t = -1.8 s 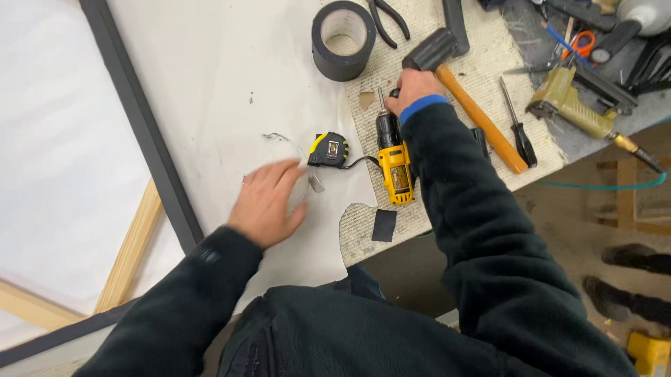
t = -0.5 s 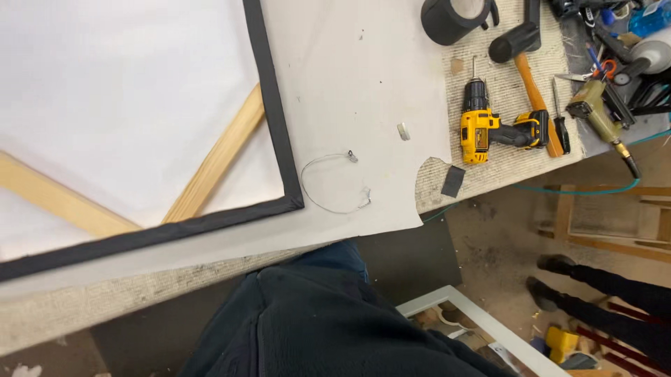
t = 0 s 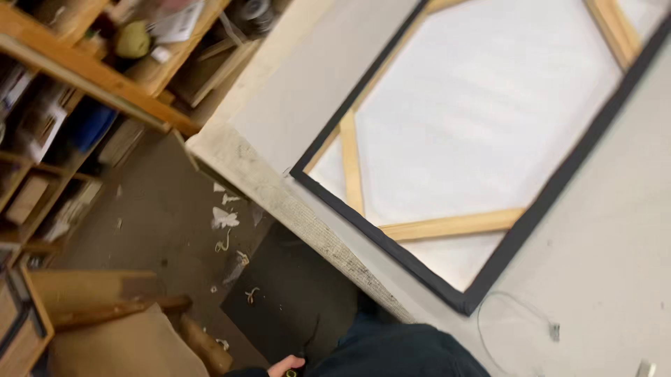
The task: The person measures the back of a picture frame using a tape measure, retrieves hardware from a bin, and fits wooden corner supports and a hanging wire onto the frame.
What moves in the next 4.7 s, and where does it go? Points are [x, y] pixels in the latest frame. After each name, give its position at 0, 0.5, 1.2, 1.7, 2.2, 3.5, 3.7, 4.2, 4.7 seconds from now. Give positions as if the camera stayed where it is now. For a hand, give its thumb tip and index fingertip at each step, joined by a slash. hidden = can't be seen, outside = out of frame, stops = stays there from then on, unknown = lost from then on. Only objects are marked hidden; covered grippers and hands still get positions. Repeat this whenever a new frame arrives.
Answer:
black and yellow tape measure: hidden [377, 280] [418, 344] [412, 311] [553, 268] [554, 117] [548, 117] [544, 125] [545, 127]

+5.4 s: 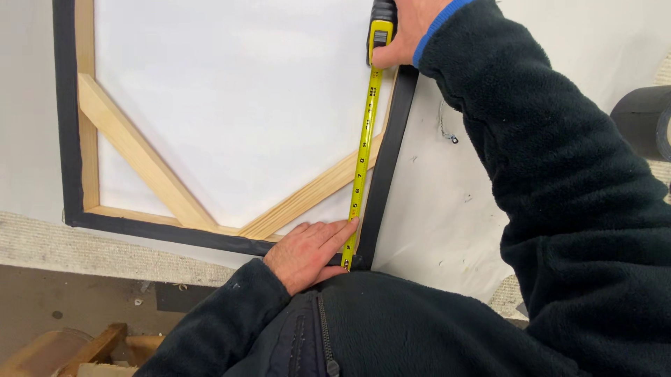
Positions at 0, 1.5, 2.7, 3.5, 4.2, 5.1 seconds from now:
black and yellow tape measure: [382, 29] [379, 62] [379, 48] [381, 42] [374, 62] [385, 95]
awl with round black handle: hidden hidden hidden hidden [403, 46] [396, 153]
left hand: [347, 274]/[356, 222] [345, 270]/[356, 215] [344, 270]/[354, 215] [347, 260]/[353, 203] [365, 195]/[372, 134] [370, 190]/[371, 138]
right hand: [373, 61]/[394, 19] [371, 86]/[386, 38] [372, 76]/[391, 38] [375, 68]/[395, 33] [370, 88]/[385, 16] [382, 130]/[390, 160]

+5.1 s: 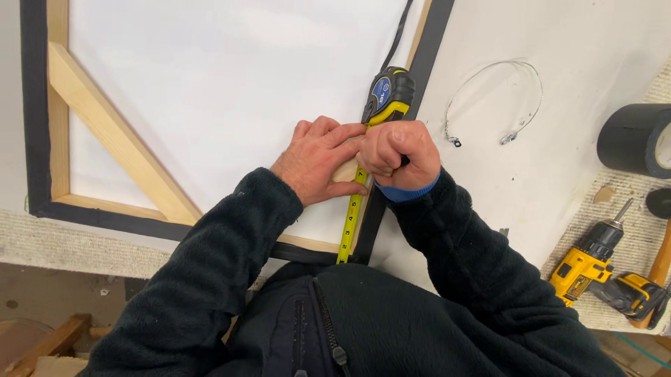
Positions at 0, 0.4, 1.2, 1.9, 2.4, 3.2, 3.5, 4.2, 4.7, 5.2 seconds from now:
black and yellow tape measure: [389, 96] [388, 98] [382, 110] [486, 205] [418, 233] [402, 268] stops
awl with round black handle: [403, 160] [379, 182] [424, 105] [525, 217] [484, 240] [429, 277] [424, 284] stops
left hand: [367, 193]/[371, 139] [367, 193]/[369, 141] [365, 203]/[373, 141] [342, 296]/[333, 293] [184, 297]/[193, 292] [226, 296]/[223, 292] [231, 292]/[225, 289] [231, 299]/[226, 291] stops
right hand: [391, 136]/[395, 166] [368, 155]/[378, 186] [375, 136]/[394, 51] [458, 221]/[508, 173] [416, 217]/[474, 187] [392, 260]/[435, 243] stops

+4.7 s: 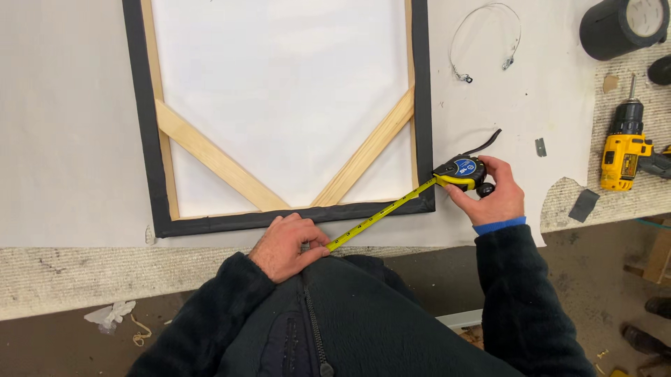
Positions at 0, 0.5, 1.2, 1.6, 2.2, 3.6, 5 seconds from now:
black and yellow tape measure: [461, 173] [460, 172] [462, 172] [463, 172] [461, 172] [525, 155] [531, 161]
hanging wire with metal end rings: [486, 5] [486, 5] [486, 5] [486, 5] [486, 5] [486, 5] [470, 66]
awl with round black handle: [485, 190] [485, 189] [486, 190] [480, 190] [477, 190] [544, 167] hidden
left hand: [329, 251]/[323, 248] [330, 254]/[324, 249] [329, 255]/[326, 251] [325, 257]/[326, 251] [322, 254]/[319, 251] [372, 216]/[367, 217] [446, 26]/[443, 28]
right hand: [447, 186]/[481, 159] [446, 186]/[480, 160] [445, 186]/[478, 160] [447, 187]/[478, 162] [444, 187]/[473, 163] [508, 159]/[536, 133] [516, 161]/[541, 150]

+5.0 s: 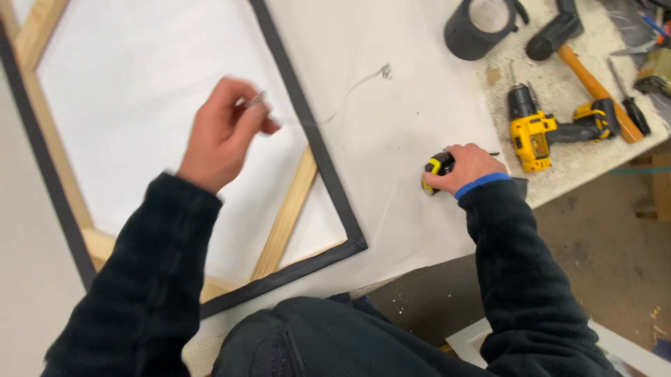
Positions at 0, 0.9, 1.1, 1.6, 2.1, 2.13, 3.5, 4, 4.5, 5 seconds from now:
hanging wire with metal end rings: [325, 121] [210, 245] [192, 246] [222, 231] [221, 235] [222, 235] [342, 170] [250, 245] [237, 286] [229, 263]
awl with round black handle: hidden [256, 234] [267, 218] [291, 209] [287, 207] [287, 207] [410, 156] [375, 170] [255, 218] [273, 179]
left hand: [266, 110]/[265, 112] [115, 264]/[117, 257] [84, 269]/[86, 262] [139, 260]/[141, 260] [145, 259]/[145, 258] [146, 259]/[145, 258] [289, 131]/[286, 124] [206, 227]/[201, 211] [171, 286]/[166, 269] [125, 289]/[132, 277]
right hand: [424, 176]/[449, 156] [253, 242]/[217, 206] [260, 233]/[265, 224] [276, 216]/[286, 210] [278, 209]/[289, 207] [279, 209]/[288, 207] [404, 160]/[406, 156] [362, 165]/[363, 133] [230, 234]/[258, 223] [261, 195]/[261, 182]

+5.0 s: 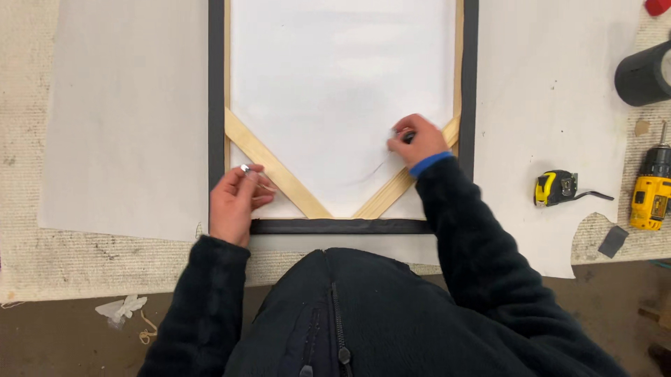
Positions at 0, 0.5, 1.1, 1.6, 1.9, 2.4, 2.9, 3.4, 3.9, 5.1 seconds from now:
hanging wire with metal end rings: [335, 196] [349, 155] [339, 164] [346, 176] [324, 188] [315, 186] [318, 195] [324, 197] [319, 208] [340, 157]
awl with round black handle: [408, 137] [470, 149] [462, 169] [382, 188] [342, 250] [403, 208] [423, 224] [437, 226] [417, 253] [460, 156]
left hand: [257, 178]/[264, 170] [255, 158]/[250, 147] [261, 162]/[255, 155] [265, 156]/[259, 150] [264, 166]/[259, 159] [242, 162]/[236, 155] [239, 164]/[234, 162] [240, 165]/[235, 164] [240, 164]/[235, 159] [247, 161]/[247, 158]
right hand: [390, 147]/[394, 135] [443, 139]/[445, 142] [435, 164]/[439, 161] [371, 191]/[355, 156] [334, 252]/[329, 253] [370, 215]/[367, 218] [395, 234]/[392, 217] [411, 226]/[394, 219] [398, 252]/[380, 252] [433, 157]/[439, 156]

